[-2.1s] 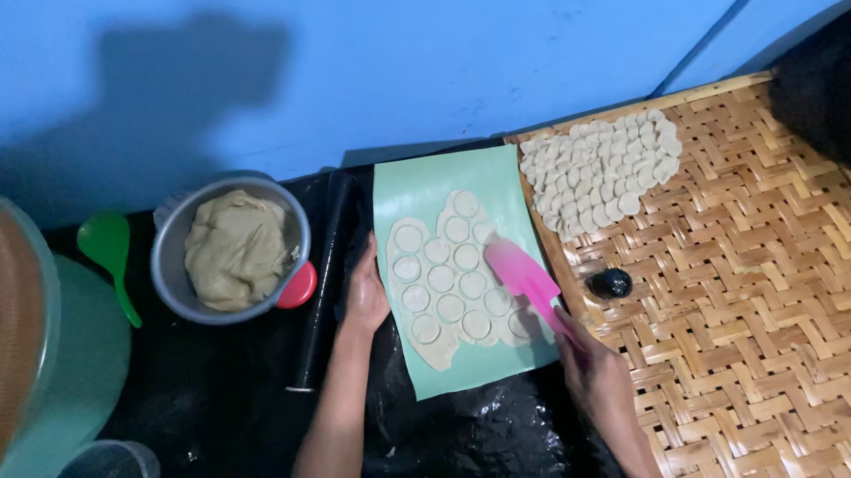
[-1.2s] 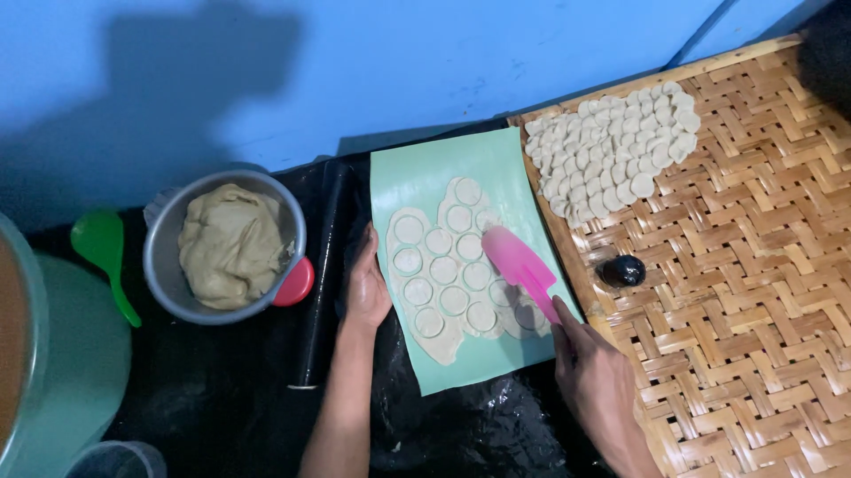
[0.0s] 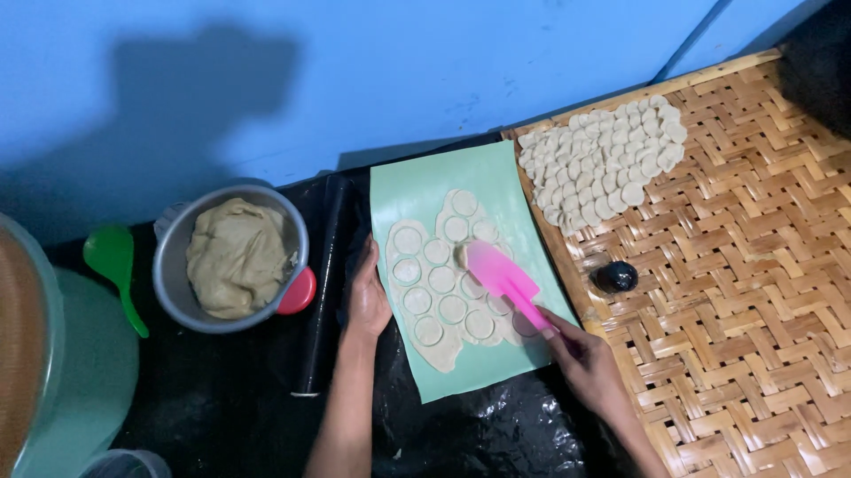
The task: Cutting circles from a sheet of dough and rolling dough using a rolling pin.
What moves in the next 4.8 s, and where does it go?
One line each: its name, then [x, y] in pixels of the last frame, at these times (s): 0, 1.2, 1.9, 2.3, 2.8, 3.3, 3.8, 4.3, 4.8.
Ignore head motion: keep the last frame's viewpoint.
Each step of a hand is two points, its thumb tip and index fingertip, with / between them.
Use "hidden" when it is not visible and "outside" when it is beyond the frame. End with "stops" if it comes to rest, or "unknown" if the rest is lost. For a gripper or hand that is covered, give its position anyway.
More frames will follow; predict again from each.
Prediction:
pink spatula: [505, 278] [674, 217] [664, 220] [540, 257] [552, 271] [545, 276] [552, 260] [705, 204] [686, 211]
dough circle: [464, 256] [645, 180] hidden hidden hidden hidden hidden hidden hidden
dough circle: hidden [498, 255] [498, 255] [498, 255] [498, 255] [498, 255] [512, 232] [679, 166] hidden
right hand: [549, 335]/[542, 312] [696, 270]/[699, 256] [677, 289]/[689, 261] [570, 313]/[574, 284] [586, 326]/[589, 300] [581, 330]/[583, 304] [595, 322]/[587, 301] [713, 262]/[723, 248] [701, 263]/[708, 251]

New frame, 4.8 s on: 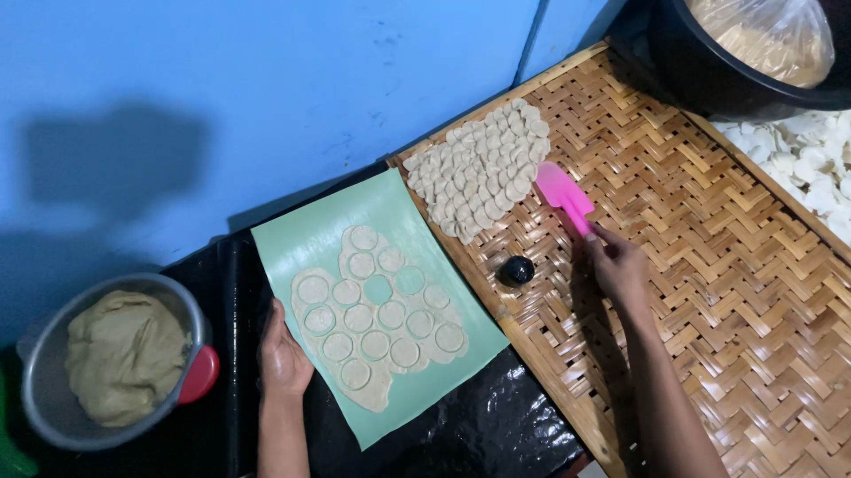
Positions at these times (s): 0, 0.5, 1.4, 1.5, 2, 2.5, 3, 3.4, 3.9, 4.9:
pink spatula: [566, 197] [565, 196] [447, 271] [448, 271] [441, 272] [438, 269] [568, 195] [568, 190] [581, 187] [421, 282]
dough circle: [391, 259] [391, 259] [391, 259] [391, 259] [391, 259] [390, 255] [539, 167] [536, 162] hidden hidden
right hand: [590, 239]/[594, 226] [587, 246]/[593, 223] [487, 314]/[484, 289] [486, 315]/[483, 290] [481, 311]/[480, 289] [483, 311]/[476, 294] [589, 247]/[591, 233] [592, 233]/[594, 220] [598, 232]/[605, 211] [464, 329]/[458, 303]

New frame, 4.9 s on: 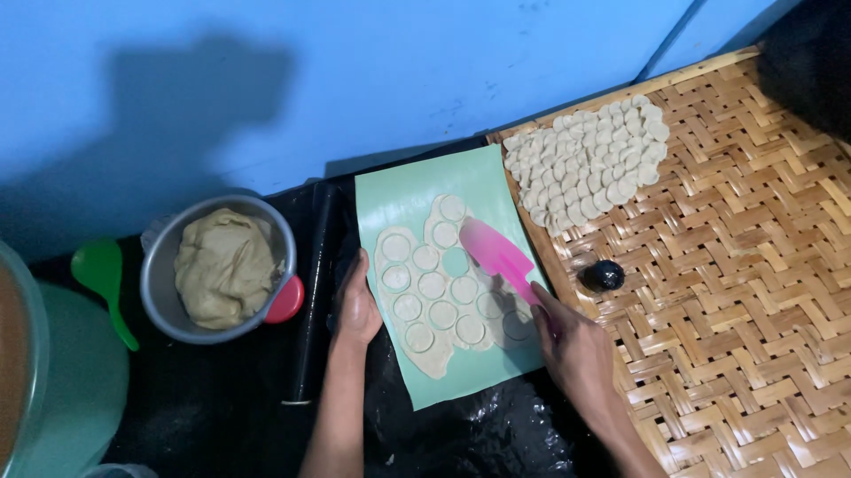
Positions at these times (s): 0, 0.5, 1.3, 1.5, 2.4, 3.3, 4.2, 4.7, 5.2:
pink spatula: [501, 256] [500, 256] [495, 253] [493, 253] [668, 203] [698, 199] [483, 261] [482, 266] [484, 271]
dough circle: [444, 235] [444, 235] [444, 235] [447, 234] [647, 164] [656, 164] hidden hidden hidden
right hand: [535, 312]/[534, 285] [535, 313]/[533, 285] [530, 300]/[530, 279] [529, 301]/[529, 281] [682, 269]/[682, 251] [707, 248]/[719, 230] [526, 312]/[522, 287] [526, 323]/[516, 286] [526, 330]/[520, 298]

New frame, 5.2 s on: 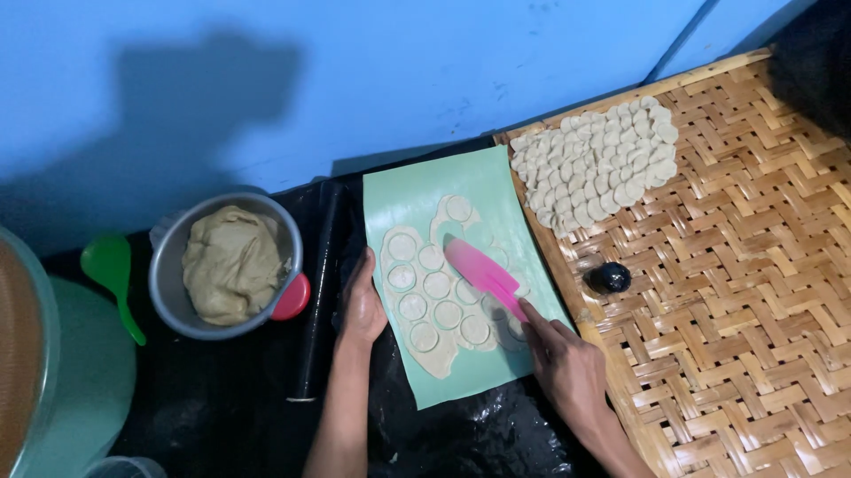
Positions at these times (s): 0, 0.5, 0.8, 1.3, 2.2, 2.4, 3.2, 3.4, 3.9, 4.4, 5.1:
pink spatula: [487, 274] [480, 262] [485, 255] [490, 272] [477, 271] [482, 265] [707, 175] [701, 171] [709, 174] [693, 176] [518, 230]
dough circle: [432, 258] [432, 258] [432, 258] [432, 258] [432, 258] [441, 245] [692, 134] [681, 134] [687, 148] stops
right hand: [528, 333]/[522, 301] [523, 322]/[517, 288] [528, 315]/[520, 280] [528, 327]/[524, 298] [528, 321]/[520, 300] [534, 322]/[524, 299] [718, 237]/[717, 225] [712, 224]/[715, 212] [719, 221]/[728, 209] [702, 234]/[717, 212] [550, 283]/[552, 259]

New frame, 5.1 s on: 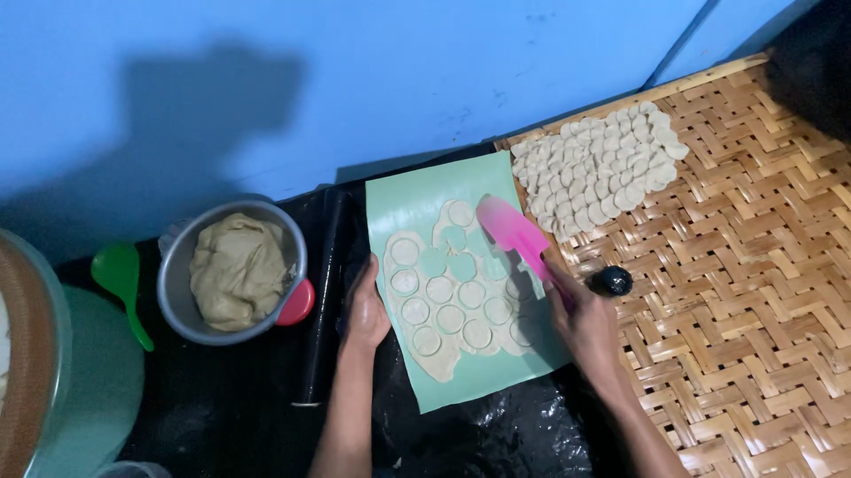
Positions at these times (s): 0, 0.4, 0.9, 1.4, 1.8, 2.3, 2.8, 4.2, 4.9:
pink spatula: [517, 234] [519, 239] [513, 236] [508, 230] [508, 234] [503, 232] [530, 226] [456, 264] [479, 252]
dough circle: [404, 252] [404, 252] [404, 252] [404, 252] [404, 252] [404, 252] [404, 252] [404, 252] [435, 231]
right hand: [550, 287]/[552, 263] [552, 290]/[553, 266] [546, 284]/[549, 264] [544, 276]/[547, 258] [545, 282]/[547, 262] [544, 283]/[538, 265] [563, 284]/[564, 256] [501, 311]/[495, 285] [529, 307]/[515, 285]

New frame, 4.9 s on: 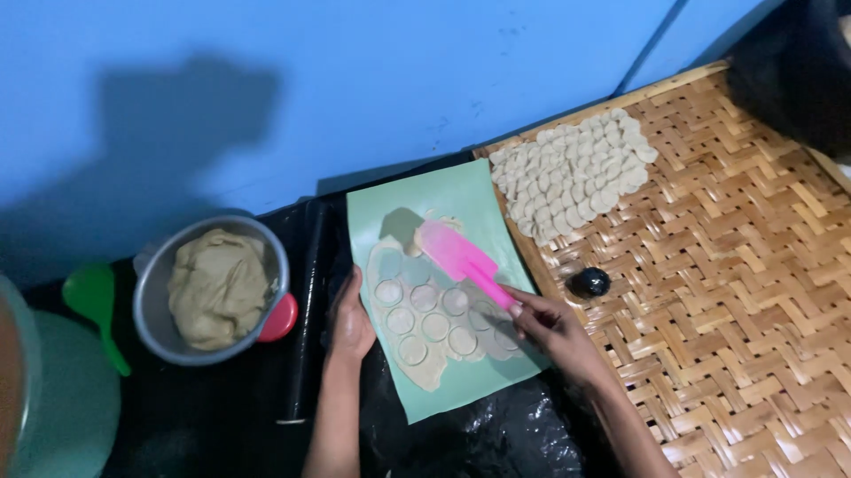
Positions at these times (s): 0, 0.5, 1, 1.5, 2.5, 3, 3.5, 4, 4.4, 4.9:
pink spatula: [463, 259] [667, 195] [676, 192] [680, 190] [669, 209] [443, 299] [442, 293] [441, 293] [434, 296] [541, 268]
small black round cutter: [589, 283] [589, 283] [589, 283] [589, 283] [649, 269] stops
dough circle: [419, 239] [646, 159] [651, 162] hidden hidden hidden hidden hidden hidden hidden
dough circle: [388, 292] [388, 292] [388, 292] [388, 292] [388, 292] [388, 292] [388, 292] [388, 292] [386, 287] [509, 238]
right hand: [514, 311]/[499, 290] [681, 256]/[681, 240] [689, 242]/[693, 227] [684, 246]/[701, 233] [635, 279]/[673, 266] [493, 350]/[493, 328] [489, 347]/[485, 318] [489, 340]/[483, 312] [487, 343]/[480, 319] [578, 330]/[575, 311]

